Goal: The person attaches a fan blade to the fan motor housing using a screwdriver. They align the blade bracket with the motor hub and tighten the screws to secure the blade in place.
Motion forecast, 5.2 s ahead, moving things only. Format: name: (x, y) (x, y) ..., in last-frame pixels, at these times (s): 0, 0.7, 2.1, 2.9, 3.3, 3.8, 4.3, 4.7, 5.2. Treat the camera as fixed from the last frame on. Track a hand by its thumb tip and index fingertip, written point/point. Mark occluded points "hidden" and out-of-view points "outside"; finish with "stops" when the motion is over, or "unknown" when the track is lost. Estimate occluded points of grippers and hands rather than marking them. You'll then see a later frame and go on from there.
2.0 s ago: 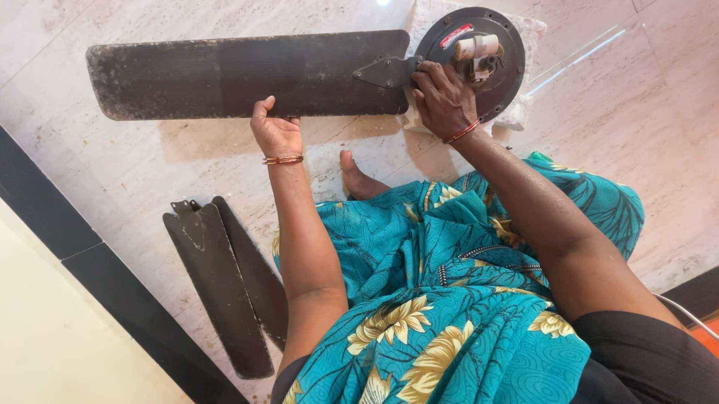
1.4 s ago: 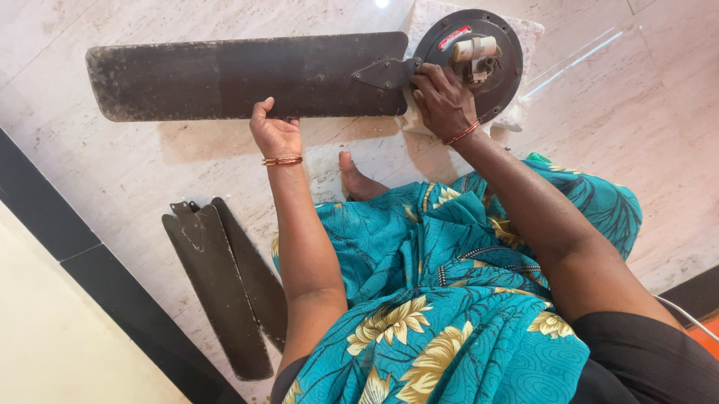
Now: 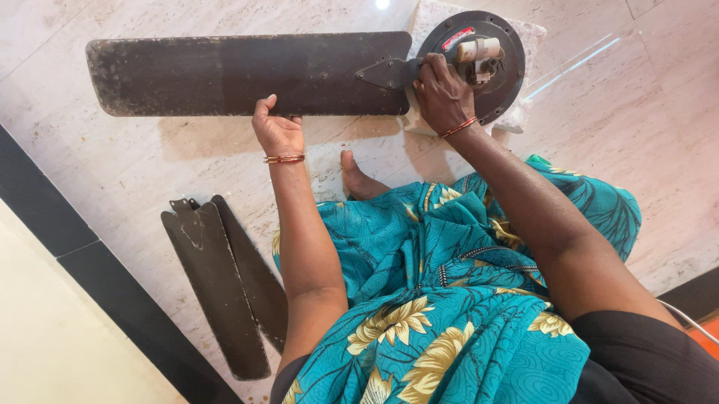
green-handled screwdriver: hidden hidden (534, 139) (559, 54) (505, 52) (465, 60) (458, 60) (455, 57) (446, 54)
right hand: (416, 85)/(423, 71) (508, 130)/(517, 132) (532, 153)/(544, 137) (550, 54)/(578, 44) (494, 59)/(513, 37) (468, 65)/(478, 50) (462, 61)/(471, 49) (459, 56)/(470, 45) (459, 60)/(445, 29)

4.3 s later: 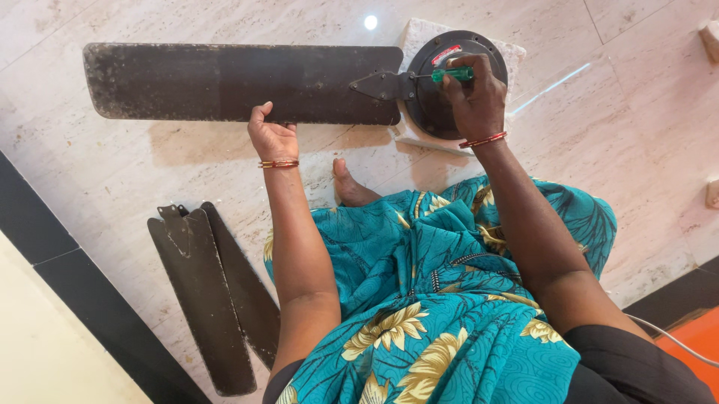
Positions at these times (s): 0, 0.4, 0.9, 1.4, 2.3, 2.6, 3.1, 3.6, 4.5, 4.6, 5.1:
green-handled screwdriver: (445, 75) (443, 73) (434, 69) (435, 63) (422, 67) (421, 65) (415, 68) (427, 66) (419, 72) (412, 71) (423, 73)
right hand: (448, 77)/(457, 66) (446, 72)/(456, 62) (446, 76)/(434, 46) (419, 63)/(445, 54) (421, 71)/(429, 60) (418, 60)/(439, 54) (417, 67)/(424, 56) (427, 72)/(433, 55) (423, 74)/(424, 63) (430, 80)/(425, 75) (431, 78)/(433, 81)

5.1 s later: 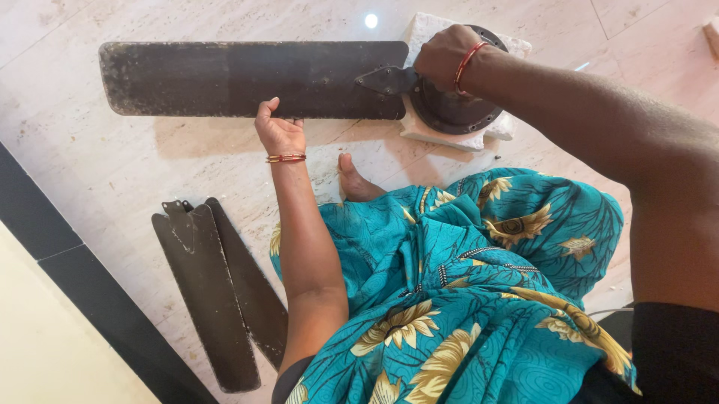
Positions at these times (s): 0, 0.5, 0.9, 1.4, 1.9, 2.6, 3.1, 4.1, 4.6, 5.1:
green-handled screwdriver: (431, 69) (441, 71) (447, 89) (446, 94) (438, 90) (433, 90) hidden hidden hidden (435, 88)
right hand: (440, 74)/(441, 77) (453, 79)/(453, 73) (448, 98)/(447, 87) (450, 101)/(455, 90) (453, 101)/(444, 92) (445, 105)/(445, 100) (428, 84)/(433, 83) (435, 92)/(444, 90) (438, 88)/(438, 88) (455, 92)/(443, 84)

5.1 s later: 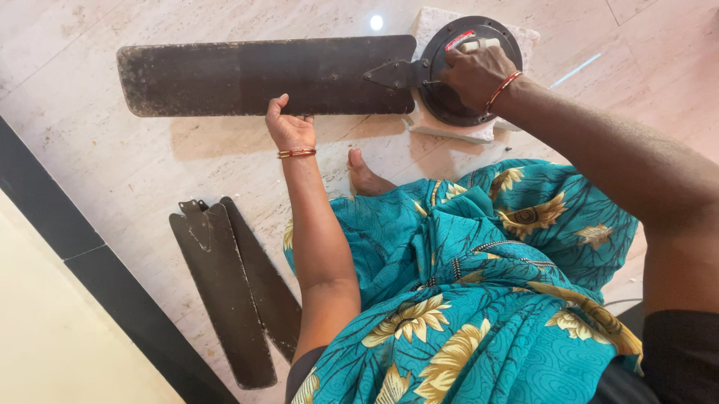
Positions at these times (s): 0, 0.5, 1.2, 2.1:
right hand: (460, 85)/(447, 78) (450, 92)/(454, 85) (441, 76)/(445, 70) (447, 89)/(451, 87)

